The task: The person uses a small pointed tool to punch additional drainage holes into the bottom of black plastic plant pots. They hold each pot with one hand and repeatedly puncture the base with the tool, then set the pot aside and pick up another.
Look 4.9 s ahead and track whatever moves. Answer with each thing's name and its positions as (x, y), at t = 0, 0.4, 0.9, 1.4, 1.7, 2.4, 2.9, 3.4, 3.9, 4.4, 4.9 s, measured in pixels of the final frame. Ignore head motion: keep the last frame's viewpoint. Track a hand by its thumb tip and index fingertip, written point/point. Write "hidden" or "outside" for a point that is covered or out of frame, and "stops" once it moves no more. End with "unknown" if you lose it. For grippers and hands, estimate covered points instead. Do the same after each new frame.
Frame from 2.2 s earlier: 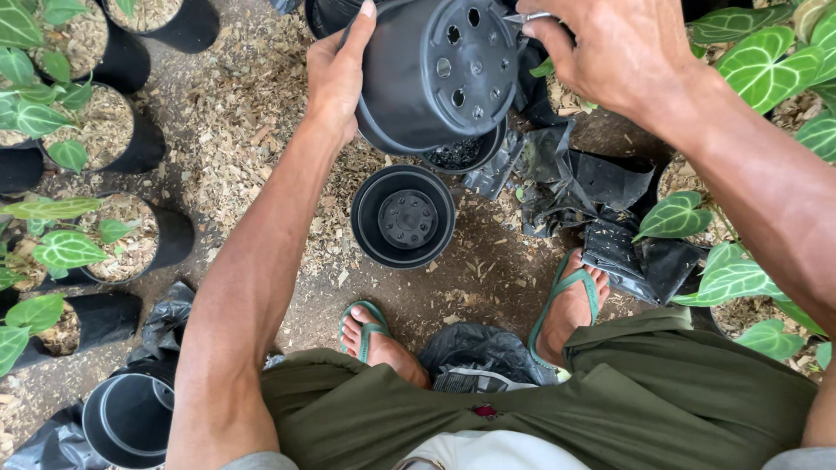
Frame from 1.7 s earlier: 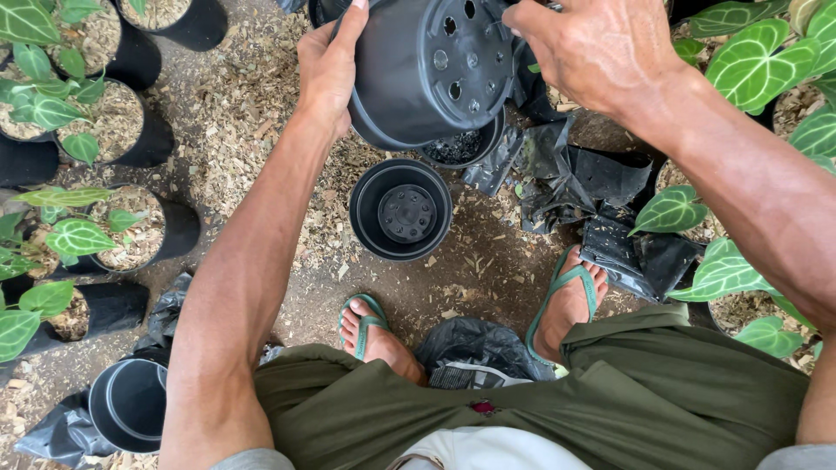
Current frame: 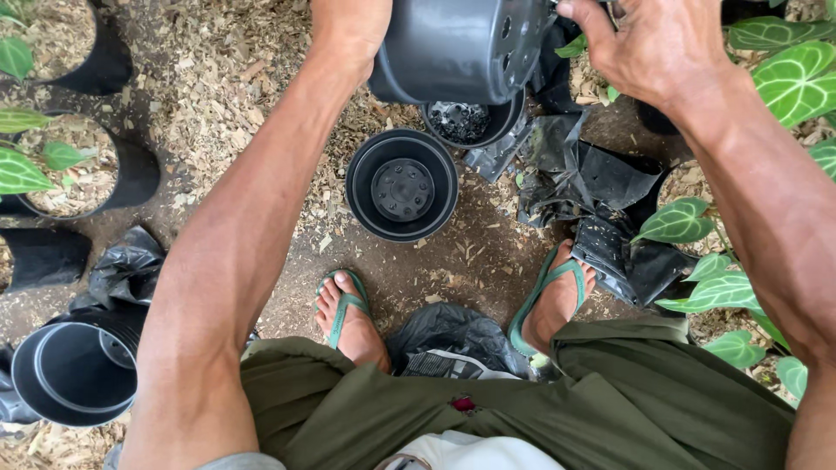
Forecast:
black plastic plant pot: (455, 46) (455, 36) (432, 24) (436, 5) (447, 2) (426, 6) (440, 9) (438, 9) (446, 32) (408, 23) (437, 32)
small pointed metal tool: hidden (552, 4) (533, 2) (526, 16) outside outside (550, 14) outside outside (542, 9) outside

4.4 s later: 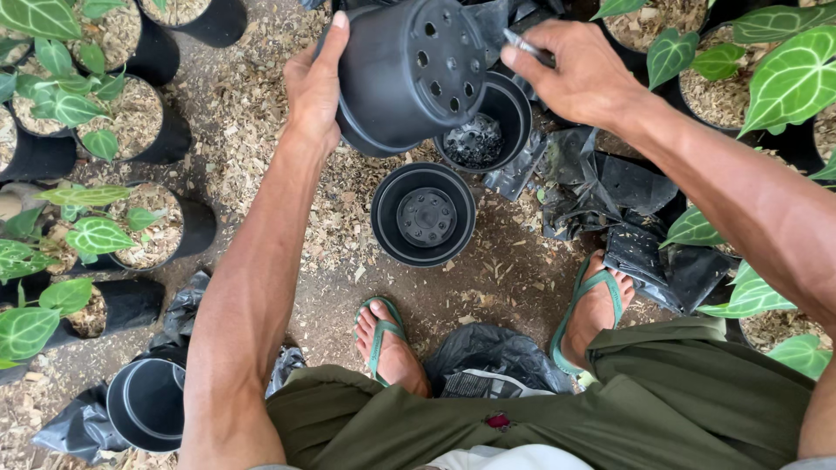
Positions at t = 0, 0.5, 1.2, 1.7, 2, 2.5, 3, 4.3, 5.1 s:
black plastic plant pot: (408, 76) (432, 82) (428, 77) (431, 79) (429, 78) (427, 73) (428, 59) (412, 78) (414, 78)
small pointed metal tool: (526, 47) (519, 11) (520, 23) (520, 32) (516, 37) (513, 39) (522, 70) (499, 47) (502, 53)
left hand: (342, 27)/(359, 38) (370, 18)/(388, 34) (376, 15)/(387, 31) (377, 16)/(392, 31) (375, 17)/(390, 27) (370, 20)/(384, 24) (394, 40)/(397, 52) (345, 22)/(363, 43) (356, 23)/(371, 40)
right hand: (513, 56)/(515, 53) (525, 38)/(513, 30) (538, 26)/(514, 17) (521, 33)/(520, 21) (519, 39)/(519, 32) (518, 39)/(522, 40) (513, 48)/(506, 71) (519, 55)/(514, 47) (516, 59)/(517, 54)

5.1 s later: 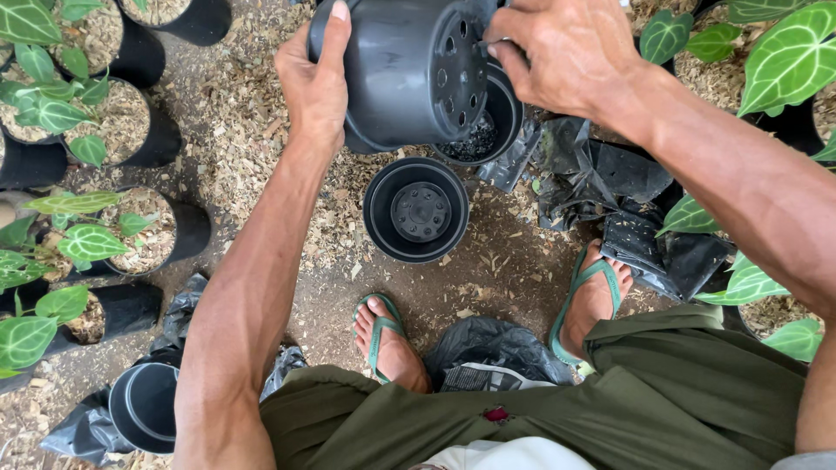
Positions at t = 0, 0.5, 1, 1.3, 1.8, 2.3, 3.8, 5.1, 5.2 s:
black plastic plant pot: (402, 72) (404, 69) (405, 69) (407, 70) (402, 62) (397, 60) (422, 71) stops
small pointed metal tool: (491, 43) (512, 39) (501, 38) (513, 45) (515, 30) (496, 49) hidden (495, 54) (495, 55)
left hand: (340, 16)/(357, 33) (333, 16)/(350, 41) (334, 15)/(353, 35) (330, 19)/(350, 45) (333, 19)/(351, 43) (337, 20)/(350, 31) (365, 23)/(382, 29) (374, 63)/(380, 47) (375, 62)/(382, 48)
right hand: (505, 49)/(507, 43) (508, 48)/(508, 42) (506, 44)/(512, 38) (499, 48)/(501, 45) (502, 39)/(506, 37) (495, 49)/(494, 54) (516, 36)/(516, 30) (495, 61)/(495, 64) (497, 63)/(496, 66)

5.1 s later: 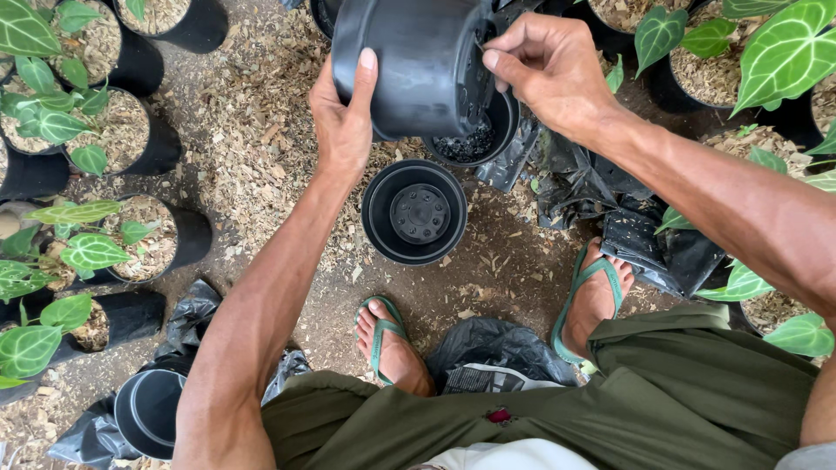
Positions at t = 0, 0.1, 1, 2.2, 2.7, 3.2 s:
black plastic plant pot: (413, 65) (413, 66) (396, 76) (381, 53) hidden hidden
small pointed metal tool: (489, 51) (489, 52) (501, 26) hidden (457, 106) (453, 174)
black plastic plant pot: (414, 213) (414, 213) (414, 213) (414, 213) (414, 213) (415, 231)
left hand: (368, 63)/(373, 46) (368, 62)/(375, 48) (335, 42)/(353, 43) unknown
right hand: (489, 58)/(488, 61) (491, 60)/(490, 63) (508, 31)/(506, 46) unknown

